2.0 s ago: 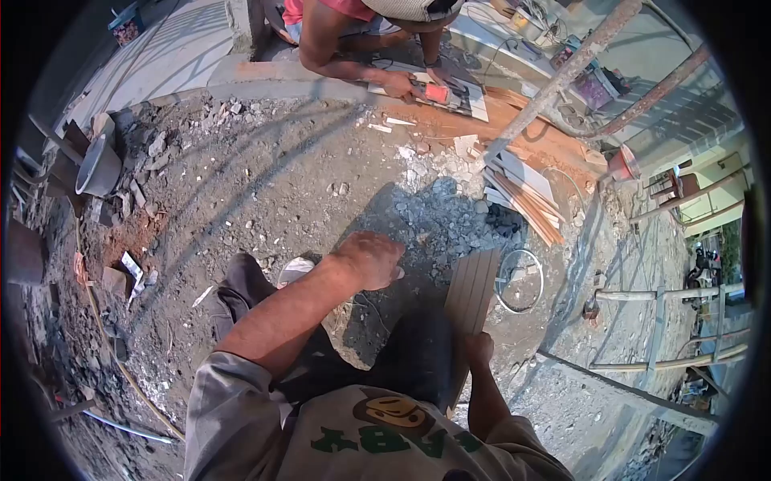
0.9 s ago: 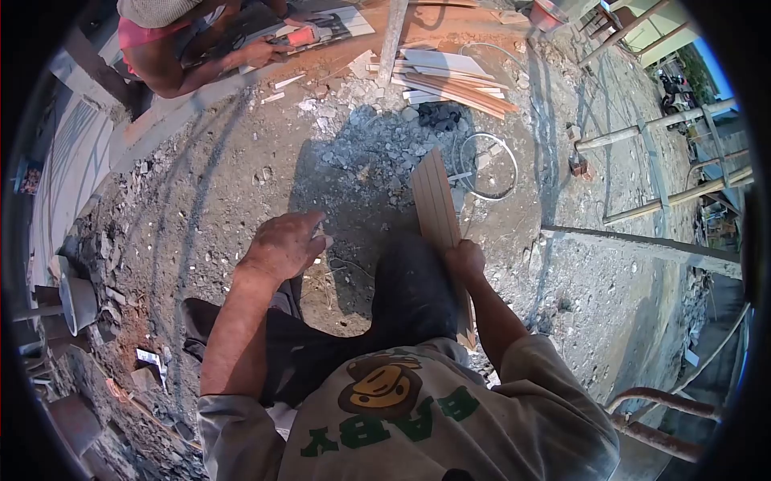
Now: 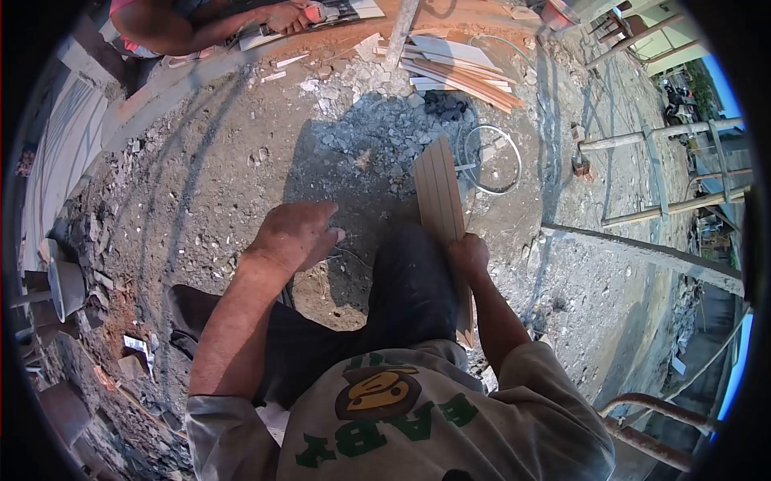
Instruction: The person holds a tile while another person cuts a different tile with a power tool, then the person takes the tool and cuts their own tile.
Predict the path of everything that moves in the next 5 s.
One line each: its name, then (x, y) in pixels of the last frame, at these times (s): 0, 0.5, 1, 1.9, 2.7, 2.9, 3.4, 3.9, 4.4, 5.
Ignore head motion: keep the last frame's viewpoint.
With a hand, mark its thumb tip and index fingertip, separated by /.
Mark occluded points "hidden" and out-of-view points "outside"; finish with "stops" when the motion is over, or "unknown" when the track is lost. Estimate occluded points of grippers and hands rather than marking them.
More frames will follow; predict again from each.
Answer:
left hand: (337, 237)/(330, 209) (354, 246)/(347, 223) (357, 242)/(344, 227) (362, 249)/(350, 238) (361, 250)/(349, 236) (360, 247)/(347, 235) stops

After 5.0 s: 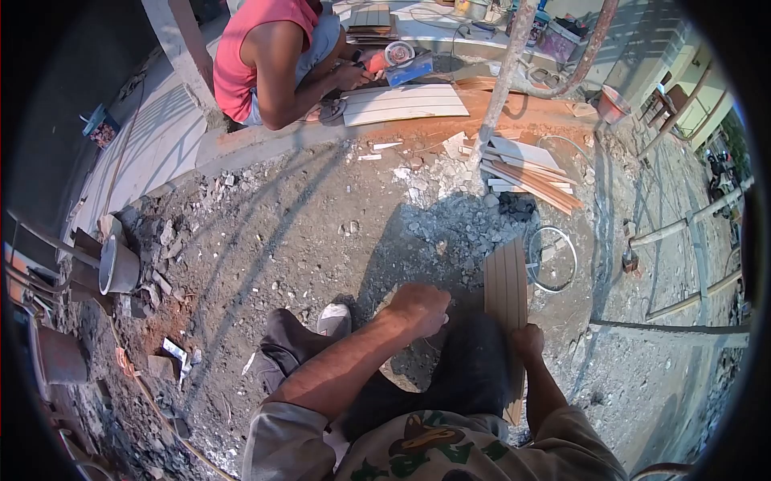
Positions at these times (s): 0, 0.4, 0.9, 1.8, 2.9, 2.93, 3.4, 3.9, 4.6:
left hand: (444, 317)/(437, 306) (444, 318)/(435, 307) (444, 316)/(436, 304) (444, 313)/(436, 302) (448, 311)/(440, 299) (448, 310)/(440, 299) (449, 312)/(445, 293) (457, 308)/(454, 286) (456, 310)/(451, 287)

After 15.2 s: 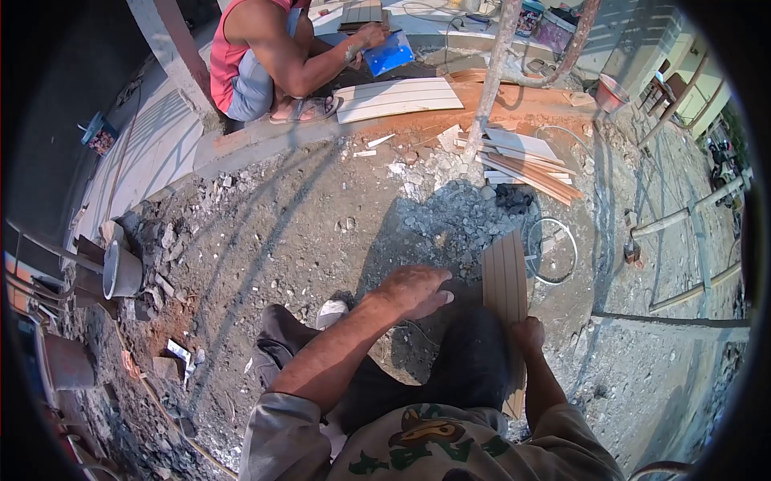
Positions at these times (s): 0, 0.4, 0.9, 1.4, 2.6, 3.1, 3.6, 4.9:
left hand: (449, 298)/(447, 273) (448, 298)/(446, 274) (449, 298)/(448, 272) (451, 297)/(448, 273) (450, 295)/(448, 271) (451, 265)/(431, 213) (446, 279)/(436, 255) (447, 276)/(438, 252)

